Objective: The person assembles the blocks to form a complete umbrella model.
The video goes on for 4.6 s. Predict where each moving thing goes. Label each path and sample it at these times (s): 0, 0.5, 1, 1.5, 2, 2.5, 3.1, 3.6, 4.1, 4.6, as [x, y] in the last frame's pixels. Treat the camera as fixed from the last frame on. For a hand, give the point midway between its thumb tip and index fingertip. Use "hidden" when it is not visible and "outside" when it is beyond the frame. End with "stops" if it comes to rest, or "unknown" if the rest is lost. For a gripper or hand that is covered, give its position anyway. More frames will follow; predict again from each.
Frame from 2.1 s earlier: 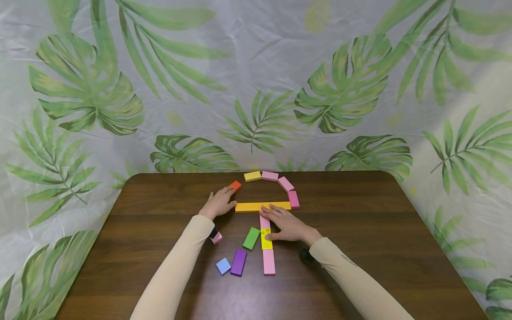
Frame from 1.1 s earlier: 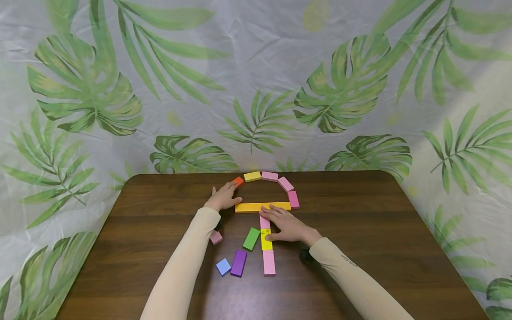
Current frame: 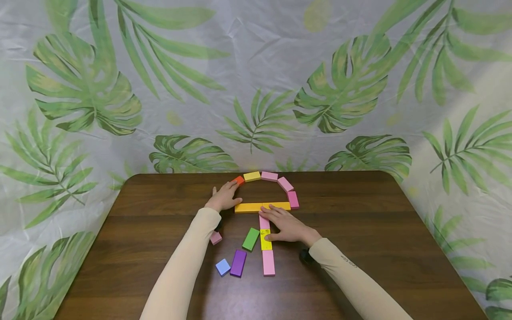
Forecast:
light pink block: [215, 236] [215, 236] [215, 236] [215, 236] [215, 236] [215, 236] [213, 233] [214, 229] [218, 218] [224, 208]

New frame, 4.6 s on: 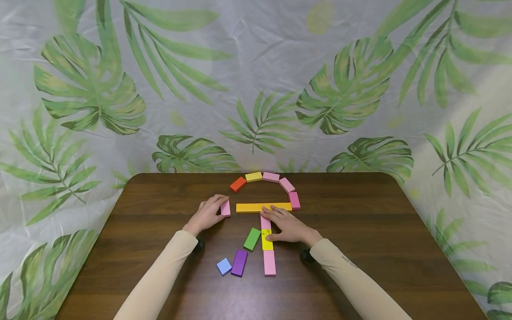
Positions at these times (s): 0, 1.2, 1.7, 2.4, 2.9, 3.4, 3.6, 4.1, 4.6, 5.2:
light pink block: [226, 208] [232, 200] stops
left hand: [231, 205] [238, 199] [239, 199] [235, 199] [235, 199] [234, 206] [234, 214] [241, 247] [244, 263] [248, 265]

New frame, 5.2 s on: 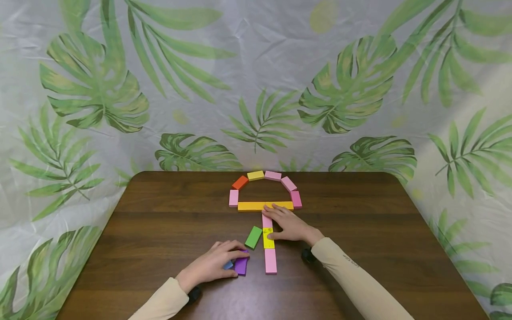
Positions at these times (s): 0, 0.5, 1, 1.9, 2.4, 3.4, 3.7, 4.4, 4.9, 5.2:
purple block: [241, 263] [244, 271] [249, 281] [253, 288] [257, 288] stops
left hand: [249, 263] [249, 269] [253, 278] [257, 288] [261, 287] [267, 288] [267, 288] [267, 289] [265, 290] [264, 285]

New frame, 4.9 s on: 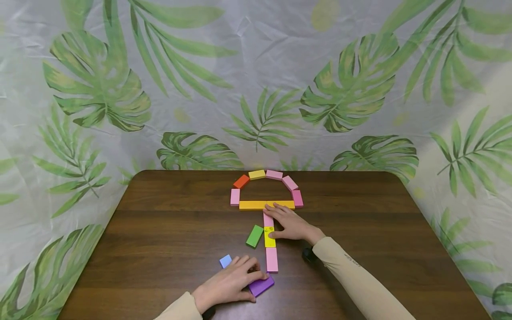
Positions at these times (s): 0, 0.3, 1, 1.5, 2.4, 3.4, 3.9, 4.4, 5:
green block: [255, 236] [255, 236] [255, 236] [255, 236] [254, 244] [245, 263] [240, 275] stops
left hand: [266, 288] [266, 283] [254, 245] [258, 239] [259, 245] [252, 267] [248, 279] [248, 283] [250, 283]

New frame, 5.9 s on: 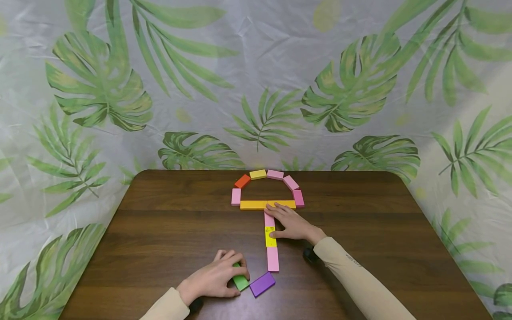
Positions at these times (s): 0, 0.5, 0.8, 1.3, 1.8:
left hand: [249, 284] [241, 269] [231, 265] [234, 258] unknown

